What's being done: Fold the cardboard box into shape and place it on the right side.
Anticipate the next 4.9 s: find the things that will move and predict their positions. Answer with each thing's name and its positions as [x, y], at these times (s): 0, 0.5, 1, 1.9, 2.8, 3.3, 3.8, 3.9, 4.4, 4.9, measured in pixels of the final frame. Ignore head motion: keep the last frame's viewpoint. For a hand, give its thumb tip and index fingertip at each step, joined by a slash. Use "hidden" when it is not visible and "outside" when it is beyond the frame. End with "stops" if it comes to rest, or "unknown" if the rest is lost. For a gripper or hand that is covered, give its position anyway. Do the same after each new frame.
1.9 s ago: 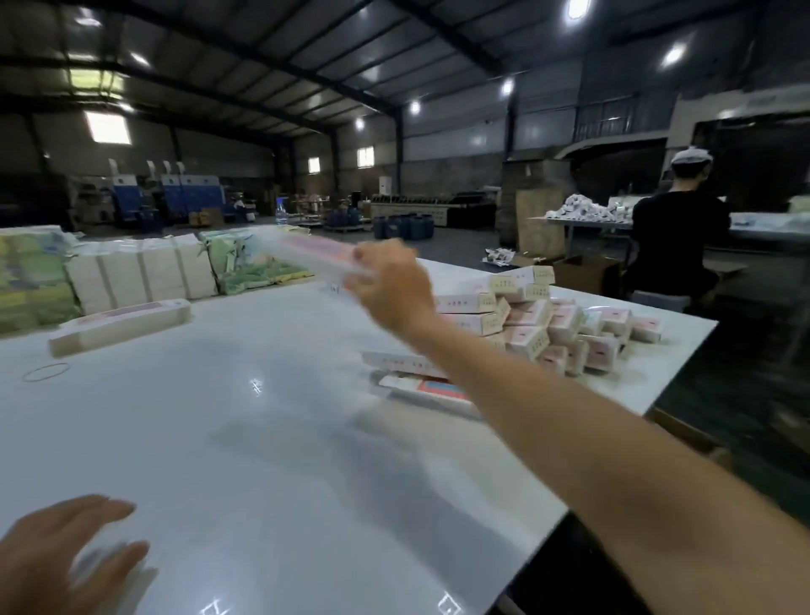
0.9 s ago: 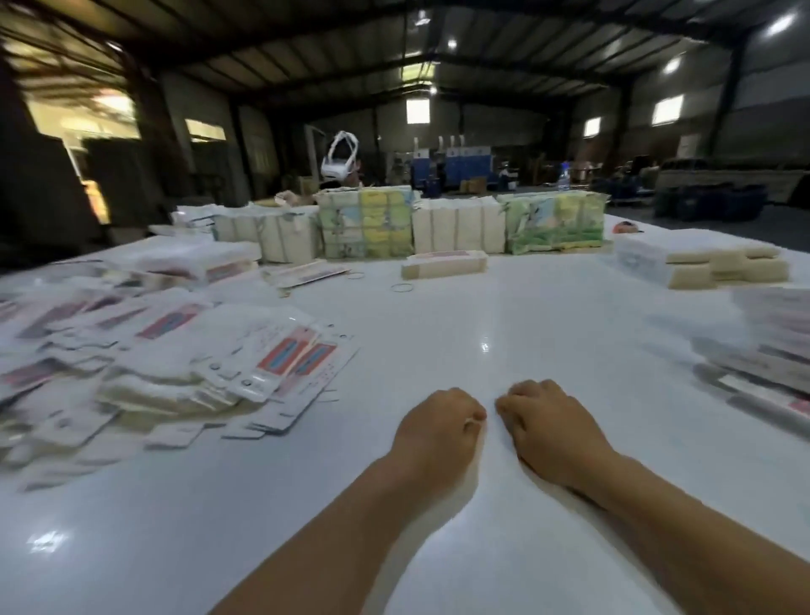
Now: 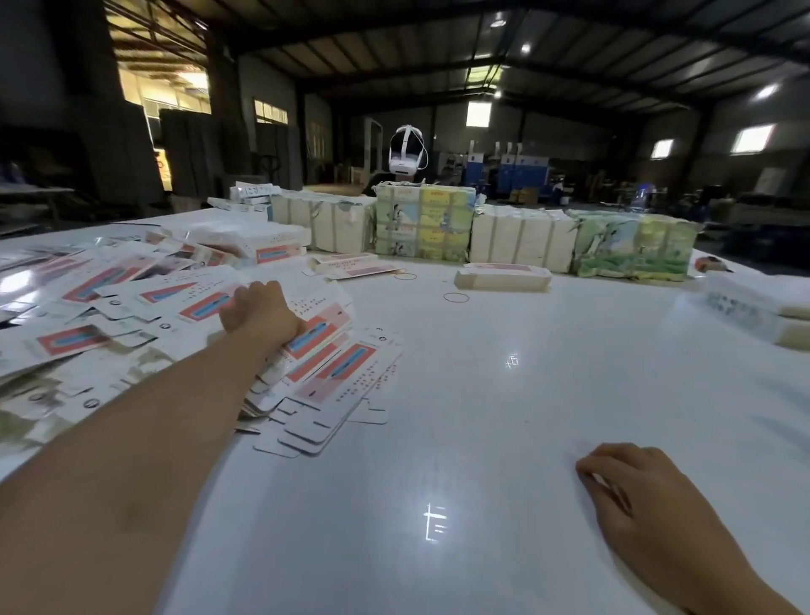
white and pink cardboard box: [304, 337] [279, 318] [588, 505] [559, 491] [554, 447] [578, 450] [583, 470] [580, 472] [568, 493] [569, 490]
left hand: [305, 324]/[272, 300] [263, 295]/[236, 293] [540, 442]/[560, 442] [624, 485]/[557, 406] [576, 486]/[524, 418] [590, 476]/[535, 409] [599, 504]/[546, 434] [594, 509]/[548, 438] [595, 525]/[539, 452] [594, 508]/[538, 458]
right hand: [592, 495]/[580, 481] [585, 469]/[566, 458] [735, 410]/[660, 444] [593, 450]/[575, 429] [648, 437]/[680, 422] [647, 434]/[675, 400] [659, 433]/[653, 439] [662, 438]/[662, 416] [644, 455]/[632, 434] [629, 451]/[625, 429]

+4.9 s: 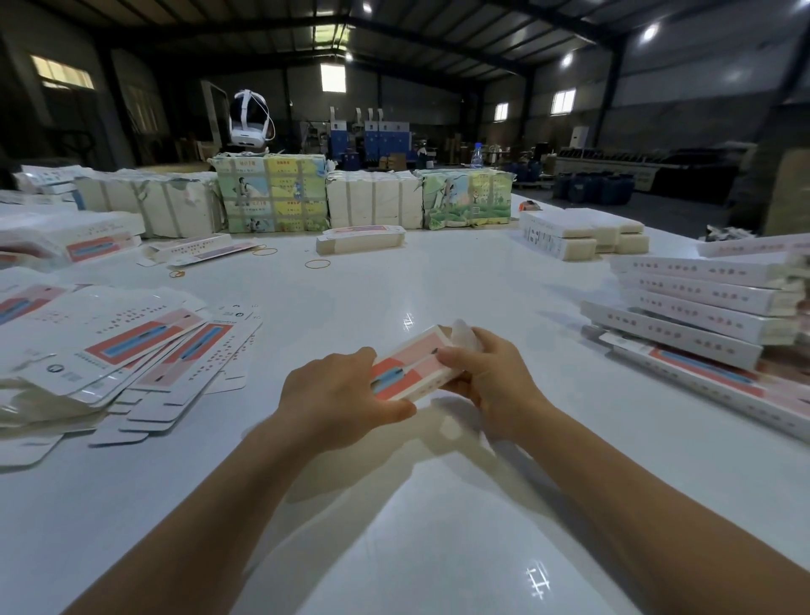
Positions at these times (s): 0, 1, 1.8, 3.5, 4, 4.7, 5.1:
white and pink cardboard box: [376, 383] [337, 393] [340, 400] hidden hidden hidden hidden
white and pink cardboard box: [129, 341] [129, 341] [129, 341] [129, 341] [129, 341] [117, 333] [246, 321]
left hand: [415, 398]/[375, 375] [409, 400]/[382, 338] [413, 409]/[379, 352] [436, 397]/[425, 391] [383, 387]/[394, 387] [143, 326]/[79, 315] [237, 289]/[233, 296]
right hand: [436, 350]/[434, 336] [429, 339]/[421, 329] [432, 341]/[423, 338] [701, 192]/[693, 173] [433, 375]/[422, 379] [428, 381]/[418, 380] [422, 377]/[416, 361]

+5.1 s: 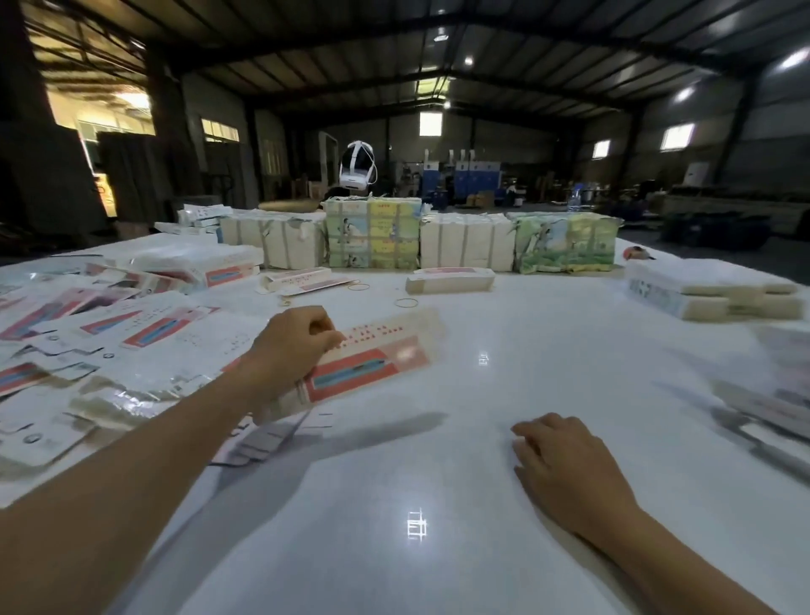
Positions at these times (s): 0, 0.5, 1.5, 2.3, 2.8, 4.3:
white and pink cardboard box: [348, 368] [489, 450] [490, 460] [488, 439] [496, 450] [464, 472]
left hand: [340, 330]/[336, 337] [525, 471]/[483, 396] [537, 462]/[485, 376] [520, 453]/[482, 393] [526, 462]/[488, 397] [521, 454]/[481, 410]
right hand: [514, 444]/[507, 424] [544, 427]/[554, 383] [529, 455]/[509, 430] [564, 405]/[559, 390] [545, 414]/[546, 385] [536, 420]/[525, 387]

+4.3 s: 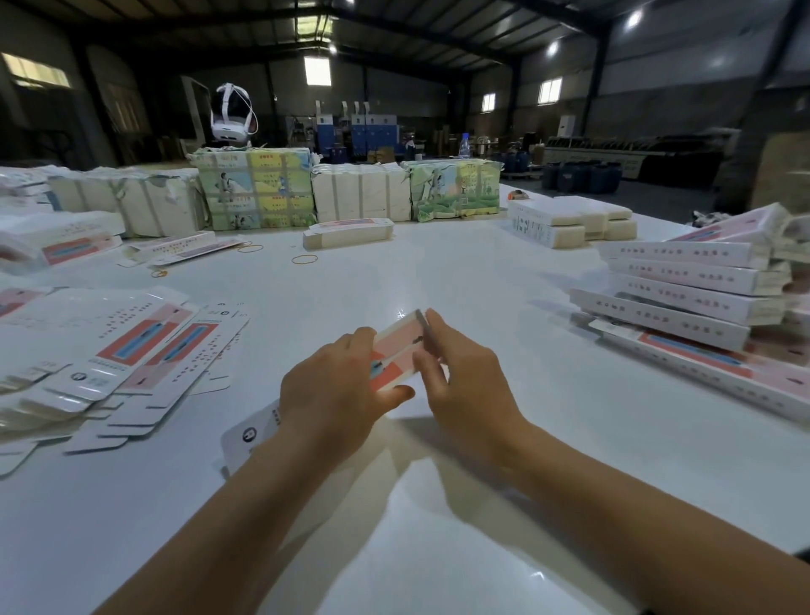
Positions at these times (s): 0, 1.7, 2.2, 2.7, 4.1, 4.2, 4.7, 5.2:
white and pink cardboard box: [344, 387] [335, 375] [340, 376] [591, 177] hidden hidden hidden hidden
white and pink cardboard box: [129, 340] [129, 340] [129, 340] hidden [109, 329] [110, 333] [99, 320] [285, 296]
left hand: [413, 373]/[374, 341] [387, 382]/[362, 326] [381, 413]/[375, 345] [384, 386]/[365, 368] [188, 327]/[134, 310] [159, 349]/[65, 320] [108, 320]/[51, 314] [261, 279]/[266, 284]
right hand: [422, 339]/[411, 312] [442, 331]/[432, 323] [409, 388]/[377, 315] [632, 195]/[628, 175] [414, 368]/[405, 368] [413, 371]/[405, 373] [410, 369]/[402, 368] [409, 356]/[406, 365]

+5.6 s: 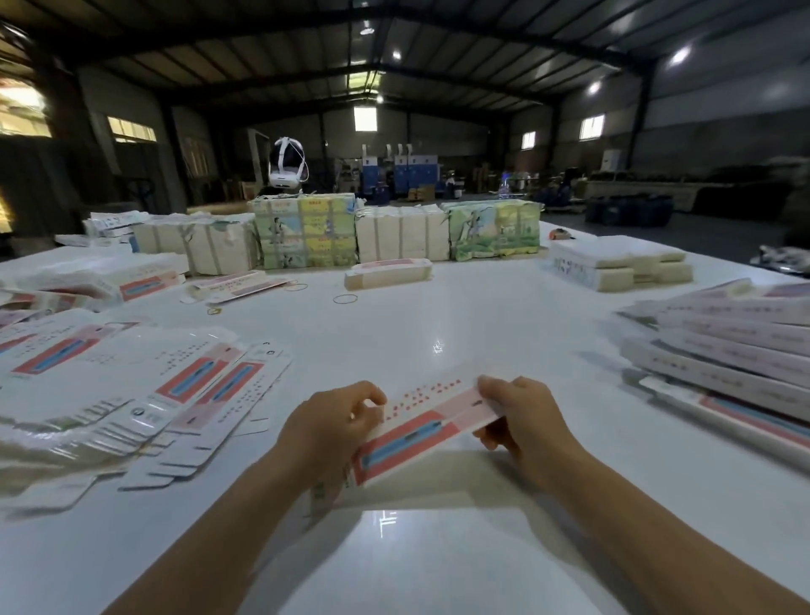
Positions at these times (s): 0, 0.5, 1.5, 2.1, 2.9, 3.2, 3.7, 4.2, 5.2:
white and pink cardboard box: [405, 431] [396, 413] [366, 429] [367, 417] [365, 438] [366, 442] [378, 438] [368, 450] [369, 449]
left hand: [387, 399]/[386, 403] [449, 444]/[415, 351] [443, 435]/[404, 354] [436, 417]/[412, 366] [437, 438]/[406, 376] [441, 439]/[409, 381] [438, 435]/[409, 382] [445, 417]/[404, 371] [426, 449]/[392, 385]
right hand: [481, 385]/[487, 404] [467, 378]/[437, 383] [446, 404]/[421, 404] [470, 376]/[490, 352] [462, 397]/[451, 362] [460, 396]/[441, 386] [457, 397]/[464, 375] [460, 383]/[443, 380] [482, 378]/[465, 372]

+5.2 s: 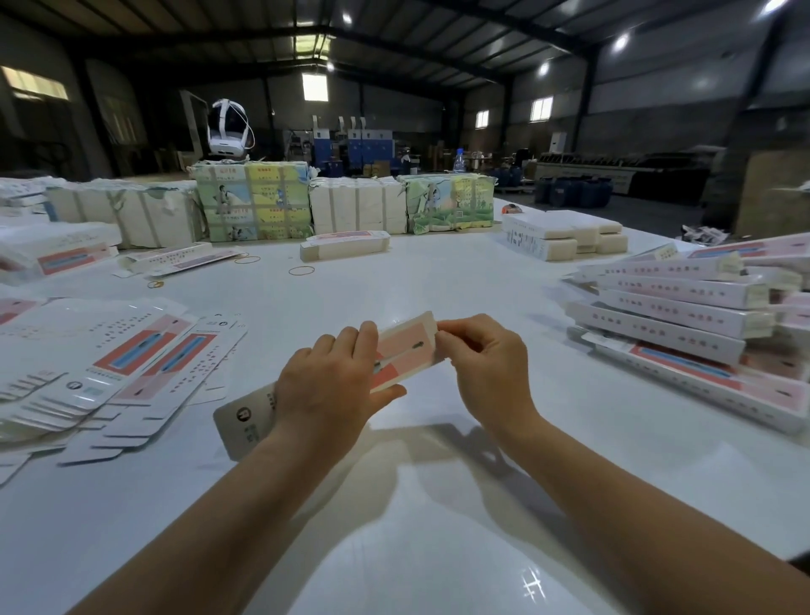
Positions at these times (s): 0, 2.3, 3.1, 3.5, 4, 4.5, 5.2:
white and pink cardboard box: [335, 384] outside hidden hidden hidden [740, 248] [740, 248]
white and pink cardboard box: [129, 350] [129, 350] [129, 350] [100, 347] [154, 320] [376, 393] [334, 384]
left hand: [389, 404]/[354, 345] [400, 411]/[393, 401] [247, 327]/[230, 312] [109, 357]/[42, 339] [130, 294]/[120, 292] [330, 373]/[330, 375] [411, 385]/[355, 312]
right hand: [441, 333]/[425, 327] [733, 213]/[732, 184] [431, 374]/[426, 380] [428, 380]/[415, 376] [422, 377]/[410, 373] [447, 342]/[453, 355] [418, 351]/[404, 324]

